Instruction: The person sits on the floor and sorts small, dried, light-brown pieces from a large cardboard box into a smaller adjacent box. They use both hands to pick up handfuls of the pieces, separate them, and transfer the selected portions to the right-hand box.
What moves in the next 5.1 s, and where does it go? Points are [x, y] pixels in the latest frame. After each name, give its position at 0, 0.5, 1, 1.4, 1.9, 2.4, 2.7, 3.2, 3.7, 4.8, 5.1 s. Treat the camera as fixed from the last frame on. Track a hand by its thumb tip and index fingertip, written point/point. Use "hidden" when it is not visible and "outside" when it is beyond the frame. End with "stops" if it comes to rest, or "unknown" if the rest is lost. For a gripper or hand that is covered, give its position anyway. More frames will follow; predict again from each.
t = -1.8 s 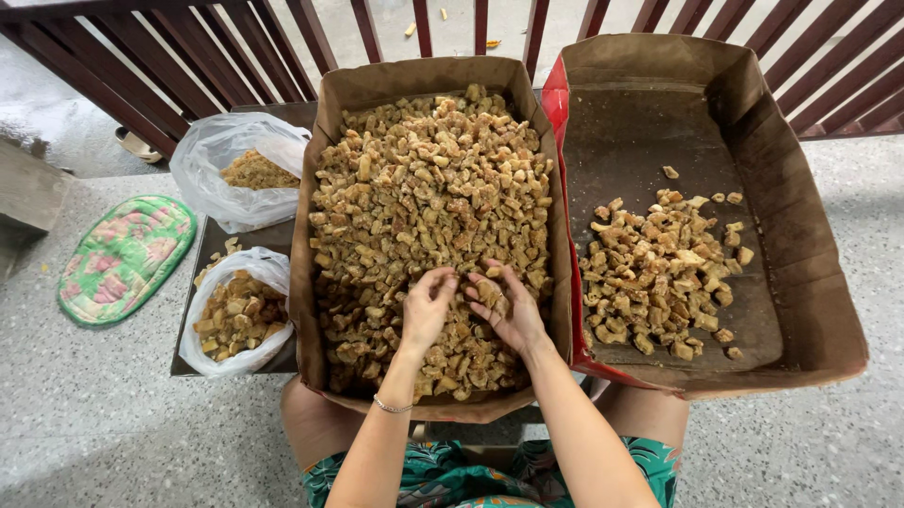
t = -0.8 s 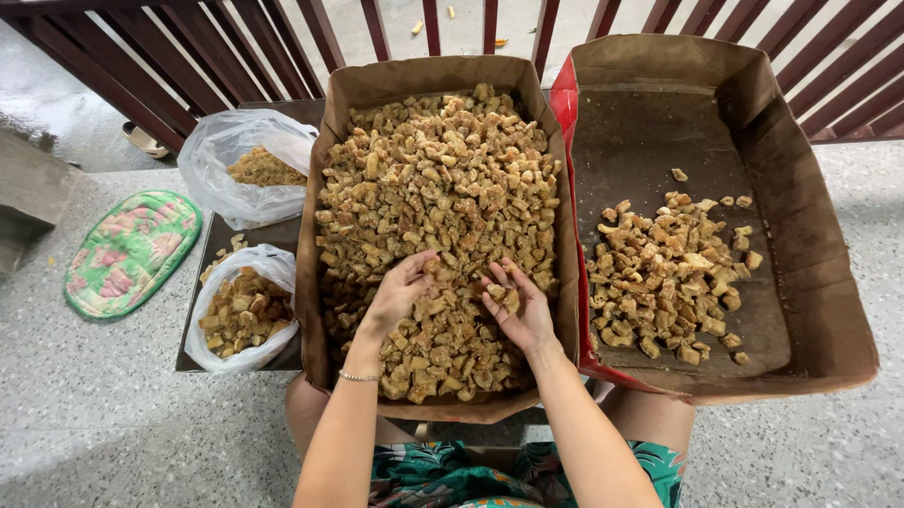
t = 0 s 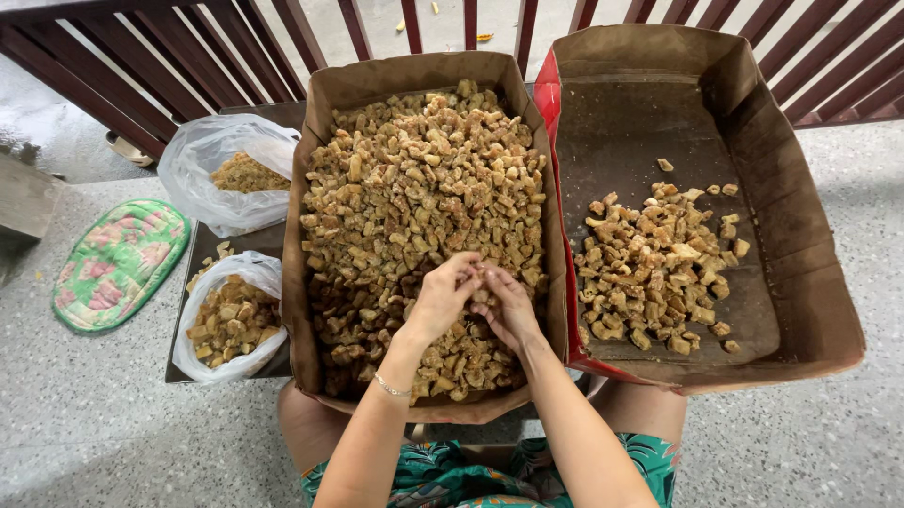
handful of dried light-brown pieces: [483, 296] [478, 305] [488, 290] [527, 281] [525, 280] [515, 287] [516, 289] [514, 288] [505, 289] [499, 291] [508, 291]
left hand: [477, 279]/[478, 256] [465, 270]/[469, 260] [469, 266]/[471, 254] [473, 311]/[486, 306] [451, 316]/[463, 316] [464, 316]/[463, 319] [469, 333]/[465, 329] [469, 316]/[467, 312] [427, 333]/[423, 298] [461, 262]/[475, 235] [444, 298]/[446, 264]
right hand: [490, 271]/[478, 262] [477, 278]/[469, 278] [504, 266]/[480, 262] [549, 264]/[537, 256] [555, 263]/[533, 254] [546, 261]/[520, 256] [544, 263]/[521, 259] [542, 263]/[518, 258] [539, 262]/[508, 258] [528, 262]/[500, 256] [524, 268]/[513, 257]

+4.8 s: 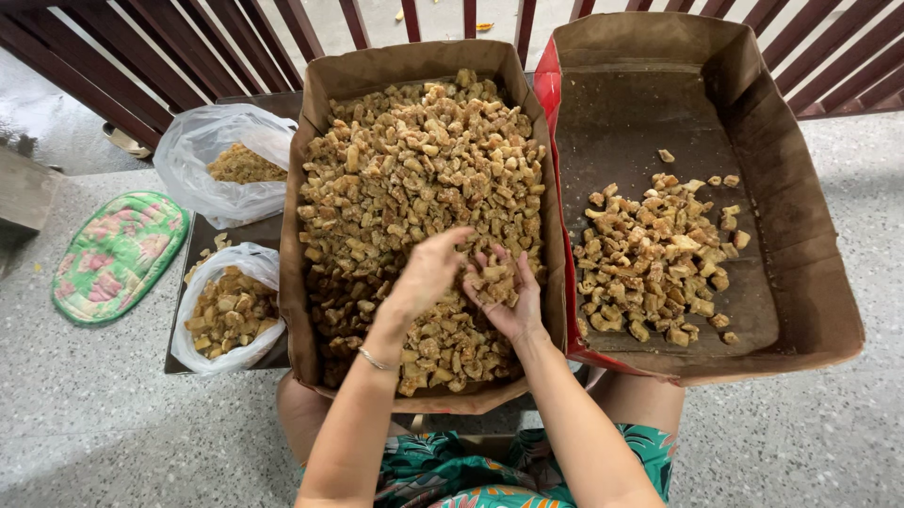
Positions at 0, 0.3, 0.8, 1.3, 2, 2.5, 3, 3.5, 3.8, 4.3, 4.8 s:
handful of dried light-brown pieces: [496, 284] [505, 284] [500, 285] [496, 285] [648, 193] hidden hidden hidden hidden hidden hidden
left hand: [457, 255]/[471, 227] [441, 291]/[442, 257] [429, 263]/[425, 259] [452, 257]/[448, 244] [440, 294]/[411, 261] [448, 317]/[432, 285] [455, 266]/[457, 255] [467, 269]/[483, 253] [464, 270]/[475, 254] [462, 271]/[477, 267] [468, 275]/[457, 262]
right hand: [525, 254]/[497, 249] [521, 261]/[510, 249] [525, 260]/[497, 245] [514, 255]/[492, 251] [707, 151]/[673, 173] [496, 261]/[481, 258] [513, 256]/[490, 252] [515, 253]/[475, 249] [519, 251]/[479, 244] [509, 256]/[482, 258] [476, 273]/[464, 262]

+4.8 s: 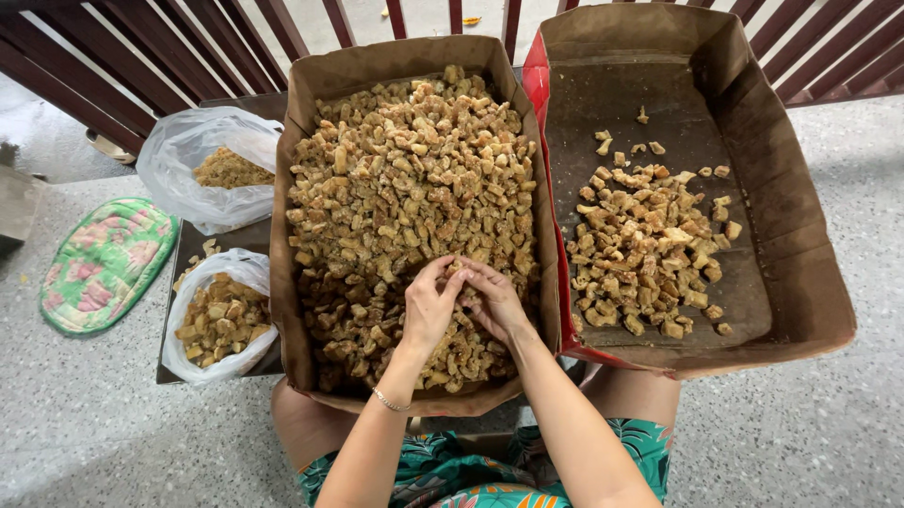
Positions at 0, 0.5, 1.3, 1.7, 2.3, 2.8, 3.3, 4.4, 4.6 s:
handful of dried light-brown pieces: [472, 289] [480, 284] [492, 280] [480, 282] [503, 280] [497, 279] [483, 285] [496, 279] [499, 279]
left hand: [459, 273]/[449, 261] [439, 255]/[444, 247] [436, 294]/[430, 267] [472, 293]/[470, 254] [467, 291]/[459, 243] [390, 265]/[402, 263] [454, 272]/[475, 240] [435, 282]/[435, 267] [423, 284]/[423, 269]
right hand: [468, 271]/[456, 261] [492, 261]/[471, 248] [511, 254]/[498, 252] [508, 251]/[474, 247] [531, 253]/[505, 247] [529, 249]/[496, 242] [512, 250]/[474, 242] [519, 251]/[506, 244] [519, 251]/[504, 246]

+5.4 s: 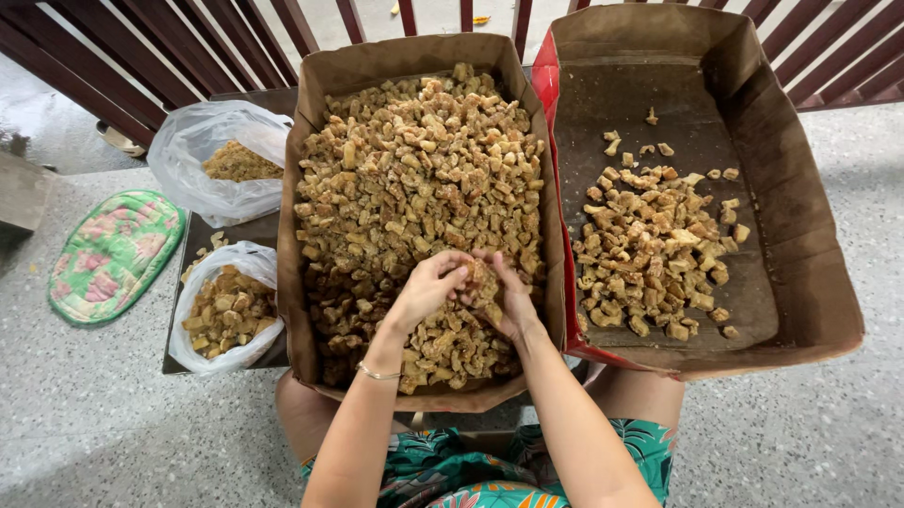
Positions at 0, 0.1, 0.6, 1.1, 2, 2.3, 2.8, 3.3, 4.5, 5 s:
handful of dried light-brown pieces: [482, 289] [480, 289] [498, 290] [534, 261] hidden hidden hidden hidden hidden hidden
handful of dried light-brown pieces: hidden hidden hidden hidden hidden hidden [482, 288] [485, 292] [511, 279] [494, 284]
left hand: [464, 271]/[468, 261] [462, 264]/[464, 254] [496, 280]/[510, 262] [447, 346]/[420, 283] [430, 357]/[426, 319] [427, 290]/[418, 267] [477, 245]/[480, 248] [462, 241]/[477, 235] [450, 356]/[442, 326] [402, 299]/[409, 288]
right hand: [498, 254]/[476, 254] [491, 258]/[475, 255] [520, 246]/[478, 248] [568, 227]/[536, 225] [501, 252]/[489, 249] [510, 254]/[485, 251] [515, 251]/[472, 245] [511, 251]/[470, 244] [549, 254]/[520, 245] [526, 250]/[493, 244]

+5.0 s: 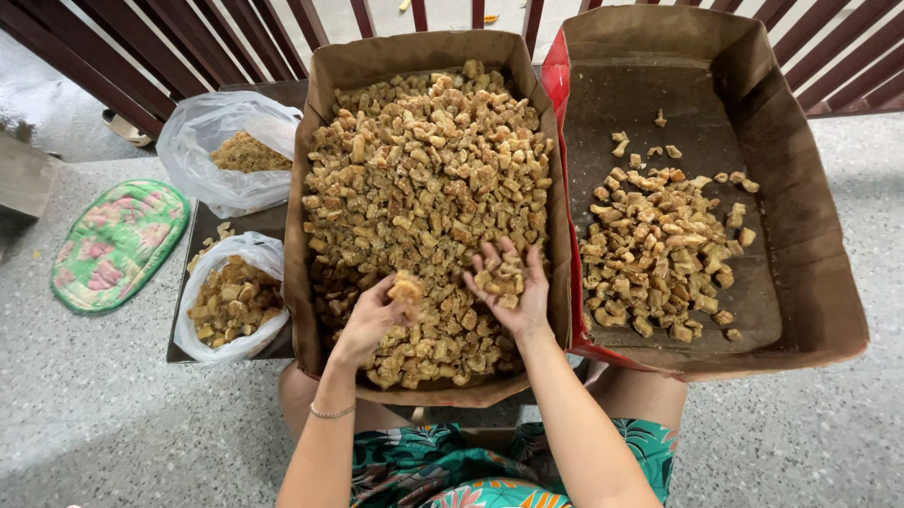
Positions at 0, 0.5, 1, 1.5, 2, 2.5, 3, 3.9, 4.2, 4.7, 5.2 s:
handful of dried light-brown pieces: [501, 281] [492, 282] [487, 287] [482, 289] [484, 282] [480, 285] [486, 287] [499, 285] [496, 279] [648, 201] hidden
left hand: [410, 294]/[417, 283] [473, 272]/[481, 246] [481, 264]/[477, 253] [474, 255]/[469, 245] [453, 239]/[454, 230] [470, 253]/[470, 245] [476, 262]/[477, 252] [494, 270]/[500, 259] [451, 253]/[452, 240] [443, 354]/[408, 297] [435, 352]/[401, 311]
right hand: [534, 247]/[502, 240] [520, 249]/[481, 248] [512, 251]/[477, 253] [488, 260]/[477, 256] [503, 260]/[481, 251] [491, 260]/[478, 258] [502, 254]/[479, 257] [517, 252]/[492, 251] [523, 249]/[496, 245] [695, 168]/[644, 164] [544, 210]/[530, 217]

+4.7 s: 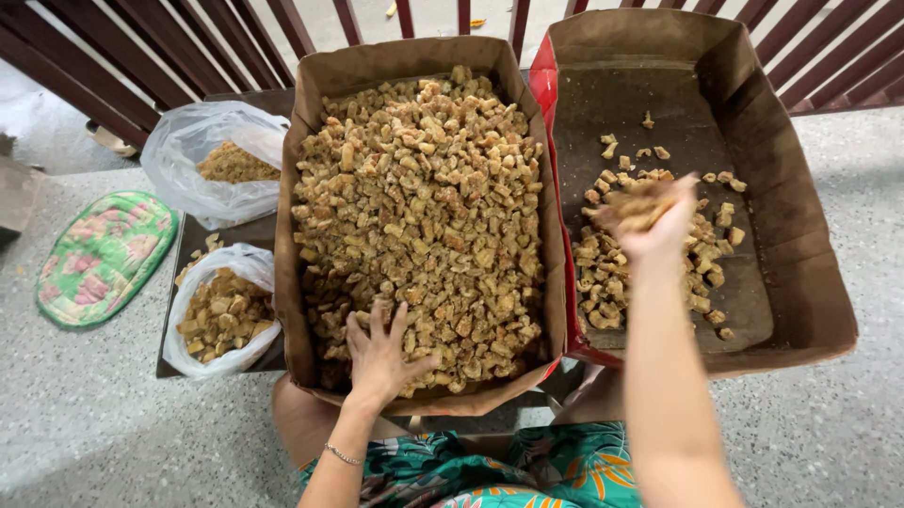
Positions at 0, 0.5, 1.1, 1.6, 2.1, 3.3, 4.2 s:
left hand: [437, 363]/[401, 305] [429, 361]/[394, 320] [470, 299]/[467, 280] [450, 262]/[447, 249] [467, 253]/[473, 256] [451, 273]/[455, 267] [471, 280]/[477, 259]
right hand: [684, 173]/[634, 170] [535, 217]/[522, 224] [507, 262]/[476, 257] [507, 259]/[467, 253] [500, 260]/[460, 260] [479, 269]/[457, 271] [511, 261]/[469, 261]

